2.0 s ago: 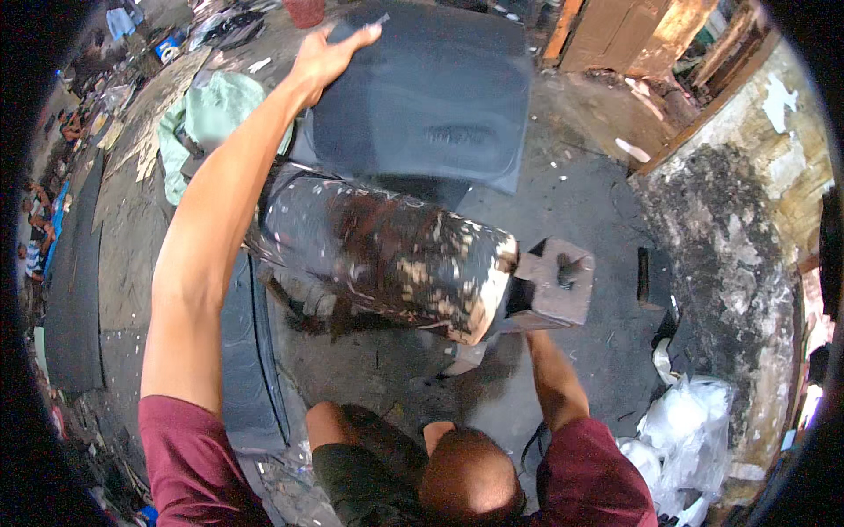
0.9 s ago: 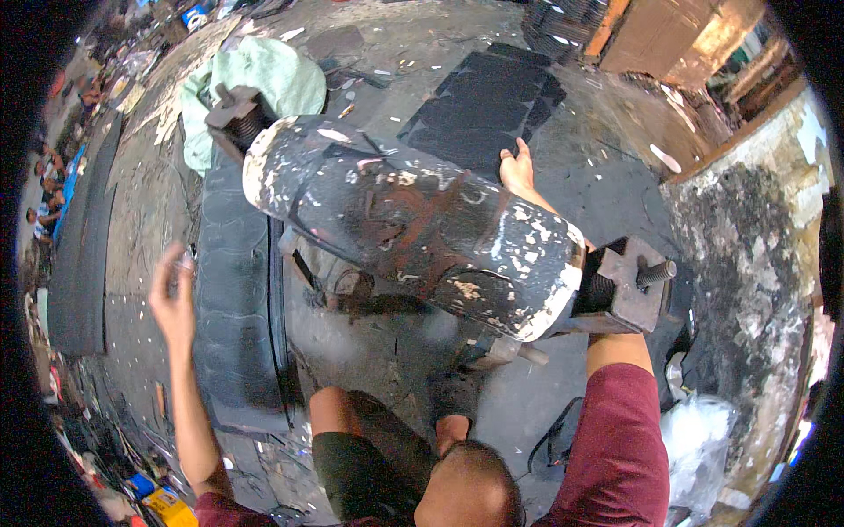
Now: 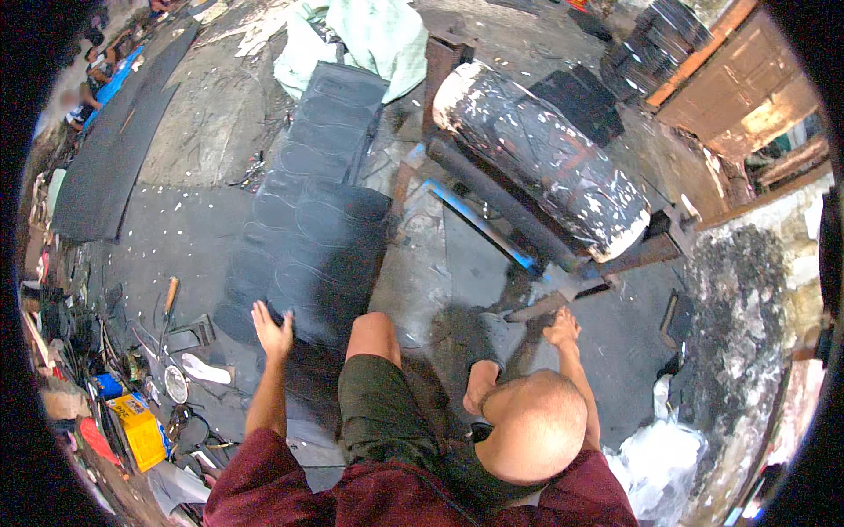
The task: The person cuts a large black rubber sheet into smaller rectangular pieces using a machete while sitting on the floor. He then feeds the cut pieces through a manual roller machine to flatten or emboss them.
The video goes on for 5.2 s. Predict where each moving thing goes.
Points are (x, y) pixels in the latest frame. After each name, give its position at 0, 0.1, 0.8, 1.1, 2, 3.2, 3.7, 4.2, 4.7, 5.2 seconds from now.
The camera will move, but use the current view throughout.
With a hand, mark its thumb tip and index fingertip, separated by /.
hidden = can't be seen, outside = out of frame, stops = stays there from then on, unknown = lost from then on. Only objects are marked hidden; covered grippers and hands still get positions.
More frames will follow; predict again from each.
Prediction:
black rubber sheet with sole outlines: (323, 290) (343, 289) (414, 302) (424, 295) (475, 281) (469, 245) (500, 240) (505, 225) (465, 233) (586, 108)
metal crank handle: (570, 298) (577, 309) (561, 313) (556, 318) (701, 274) hidden (661, 352) (711, 261) (621, 331) (538, 375)
black roller drum with chipped white paint: (541, 158) (541, 158) (541, 158) (541, 158) (558, 168) (514, 181) (573, 160) (560, 169) (504, 166) (546, 155)
left hand: (295, 316)/(272, 304) (292, 297)/(266, 295) (285, 313)/(285, 325) (315, 308)/(314, 326) (389, 229)/(371, 245) (316, 286)/(307, 279) (440, 190)/(422, 189) (387, 242)/(370, 228) (425, 149)/(421, 160) (631, 168)/(603, 154)
right hand: (550, 333)/(568, 309) (546, 330)/(566, 306) (546, 322)/(558, 316) (546, 324)/(556, 318) (703, 269)/(709, 270) (597, 281)/(603, 285) (640, 377)/(644, 368) (723, 239)/(722, 253) (595, 265)/(601, 263) (540, 385)/(543, 376)

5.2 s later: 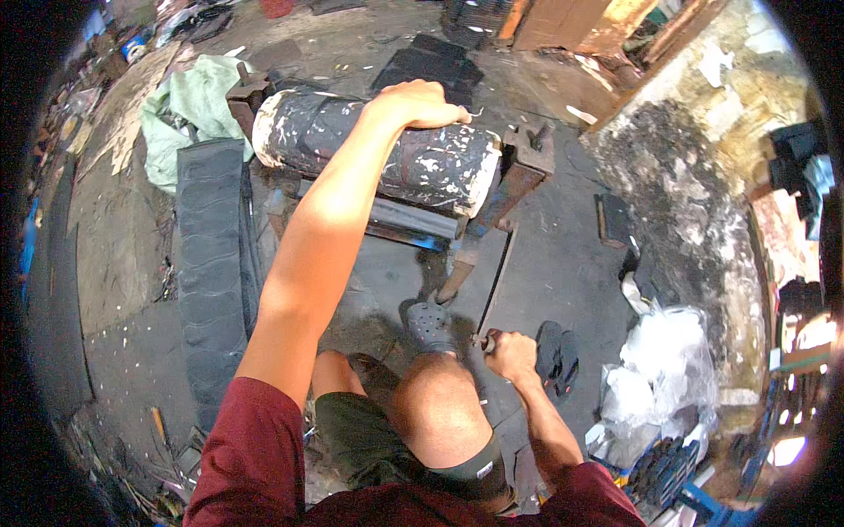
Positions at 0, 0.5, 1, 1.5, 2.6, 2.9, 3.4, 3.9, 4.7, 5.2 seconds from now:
black rubber sheet with sole outlines: (422, 79) (416, 106) (407, 101) (402, 90) (434, 77) stops
black rubber sheet with sole outlines: (214, 270) (214, 270) (214, 270) (214, 270) (214, 270) (214, 270) (256, 340) (260, 346) (317, 336) (337, 329)
metal crank handle: (488, 343) (580, 144) (552, 124) (444, 283) (472, 340) (479, 330) (484, 327) (472, 326) stops
black roller drum with chipped white paint: (382, 149) (383, 165) (383, 191) (334, 217) (380, 154) stops
left hand: (467, 119)/(438, 119) (444, 171)/(442, 143) (401, 59)/(346, 55) (435, 7)/(401, 12) (422, 161)/(413, 127) (251, 301)/(225, 285) (315, 435)/(294, 420) (229, 341)/(219, 356) (233, 392)/(238, 414) (247, 381)/(249, 404)
right hand: (493, 350)/(493, 341) (587, 170)/(591, 155) (556, 132)/(561, 124) (478, 266)/(482, 260) (474, 347)/(480, 338) (480, 339)/(486, 331) (485, 333)/(494, 329) (476, 333)/(486, 327) (473, 334)/(478, 321) (472, 337)/(479, 328)

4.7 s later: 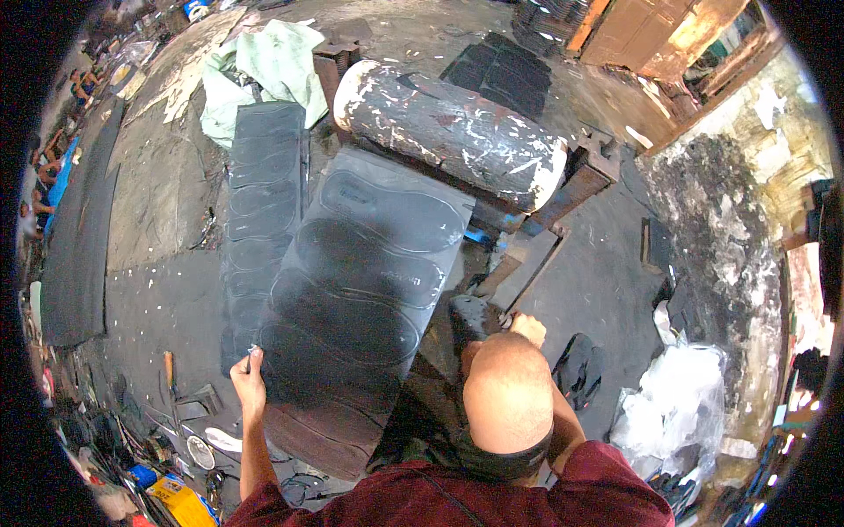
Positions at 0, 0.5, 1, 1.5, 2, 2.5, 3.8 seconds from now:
black rubber sheet with sole outlines: (356, 303) (377, 300) (391, 278) (408, 262) (401, 277) (401, 253) (448, 188)
metal crank handle: (508, 320) (507, 321) (583, 327) (623, 131) (581, 242) (525, 344) (573, 335)
black roller drum with chipped white paint: (451, 132) (451, 132) (453, 137) (449, 155) (446, 156) (455, 133) (467, 123)
left hand: (254, 349)/(254, 371) (271, 339)/(268, 363) (279, 320)/(275, 345) (518, 104)/(511, 80) (500, 176)/(495, 127) (309, 322)/(300, 318) (368, 201)/(324, 188)
right hand: (505, 330)/(512, 317) (505, 332)/(513, 324) (581, 344)/(584, 327) (634, 141)/(636, 121) (546, 235)/(551, 230) (525, 357)/(533, 343) (569, 351)/(578, 337)

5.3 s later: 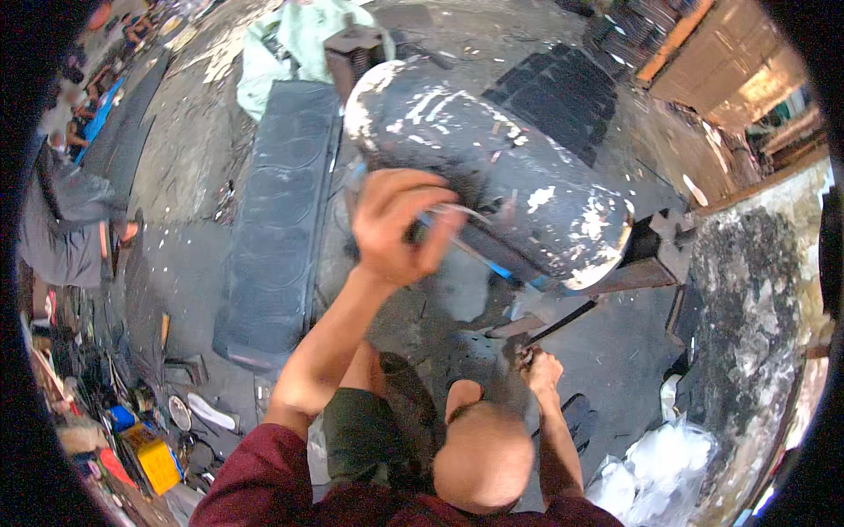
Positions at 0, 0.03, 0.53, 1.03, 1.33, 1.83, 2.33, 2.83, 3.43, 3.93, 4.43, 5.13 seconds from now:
black rubber sheet with sole outlines: (277, 217) (277, 217) (271, 249) (294, 294) (258, 324) (354, 339) (368, 336) (370, 336) (372, 313) (395, 301) (394, 293) (401, 286)
metal crank handle: (525, 356) (525, 355) (540, 331) (549, 327) (544, 326) (535, 321) (533, 322) (532, 321) (515, 379) (600, 421) (570, 357) (545, 309)
black roller drum with chipped white paint: (488, 171) (488, 171) (488, 171) (488, 171) (488, 171) (488, 171) (488, 171) (488, 171) (489, 153) (504, 174) (491, 144) (484, 150)
left hand: (448, 205)/(427, 194) (415, 207)/(397, 191) (315, 371)/(282, 335) (262, 319)/(243, 324) (205, 354)/(206, 358) (237, 365)/(231, 381) (240, 368)/(236, 386) (239, 362)/(232, 383) (227, 342)/(225, 362) (248, 320)/(243, 341) (290, 247)/(292, 260) (256, 327)/(248, 331)
right hand: (523, 356)/(531, 347) (522, 360)/(531, 352) (537, 332)/(546, 331) (542, 331)/(558, 325) (537, 332)/(548, 323) (526, 331)/(535, 320) (529, 330)/(536, 321) (527, 329)/(533, 316) (516, 398)/(523, 385) (593, 433)/(598, 415) (659, 186)/(663, 180) (538, 322)/(545, 318)

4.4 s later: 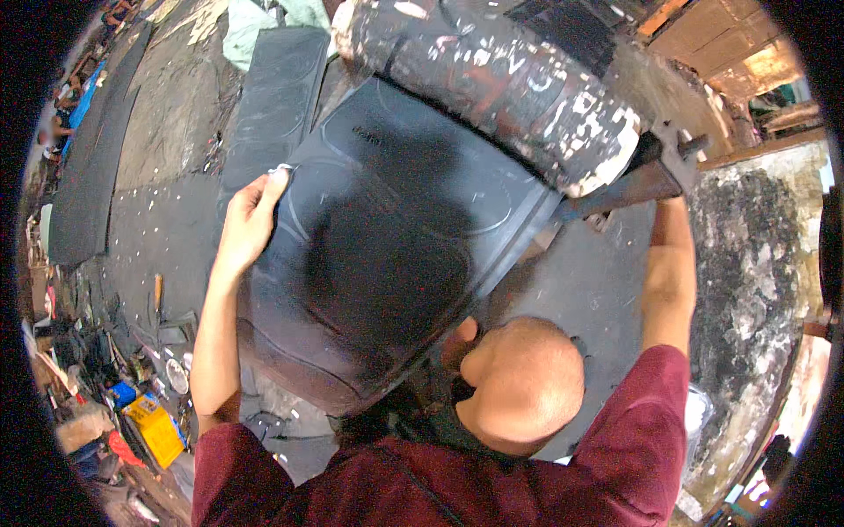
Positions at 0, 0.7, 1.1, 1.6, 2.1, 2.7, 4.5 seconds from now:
black rubber sheet with sole outlines: (389, 231) (394, 226) (425, 183) (432, 201) (468, 201) (549, 30) (549, 30)
black rubber sheet with sole outlines: (270, 119) (270, 119) (270, 119) (270, 119) (270, 119) (270, 119) (274, 169)
metal crank handle: (569, 301) (543, 256) (556, 356) (669, 146) (553, 263) (623, 330) (561, 265)
black roller drum with chipped white paint: (491, 90) (484, 92) (494, 78) (485, 104) (485, 107) (482, 76) (485, 86)
left hand: (282, 173)/(284, 190) (246, 263)/(239, 268) (285, 193)/(269, 172) (346, 97)/(333, 79) (590, 64)/(525, 63) (515, 117)/(516, 80) (227, 254)/(210, 254)
right hand: (661, 139)/(665, 135) (535, 268)/(542, 265) (554, 372)/(567, 356) (671, 151)/(678, 142) (543, 272)/(549, 269) (627, 328)/(638, 317) (547, 266)/(551, 262)

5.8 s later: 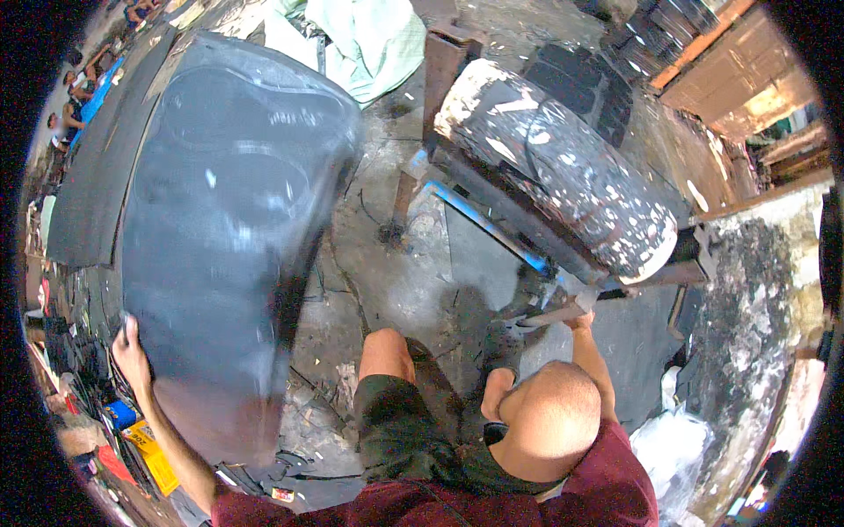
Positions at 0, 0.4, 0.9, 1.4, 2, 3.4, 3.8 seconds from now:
black rubber sheet with sole outlines: (224, 237) (422, 332) (429, 326) (430, 327) (420, 336) (489, 323) (503, 304)
metal crank handle: (580, 310) (566, 291) (569, 290) (570, 290) (567, 292) (685, 339) (691, 195)
black roller drum with chipped white paint: (557, 169) (557, 169) (557, 169) (557, 169) (557, 169) (550, 163) (510, 149)
left hand: (128, 317)/(137, 326) (277, 370)/(272, 392) (298, 365)/(296, 379) (303, 360)/(298, 377) (295, 367)/(289, 385) (352, 296)/(323, 305) (400, 236)/(358, 249)
right hand: (558, 311)/(569, 297) (549, 306)/(561, 299) (549, 302)/(561, 299) (547, 304)/(562, 301) (555, 299)/(561, 302) (687, 345)/(691, 334) (694, 203)/(696, 192)

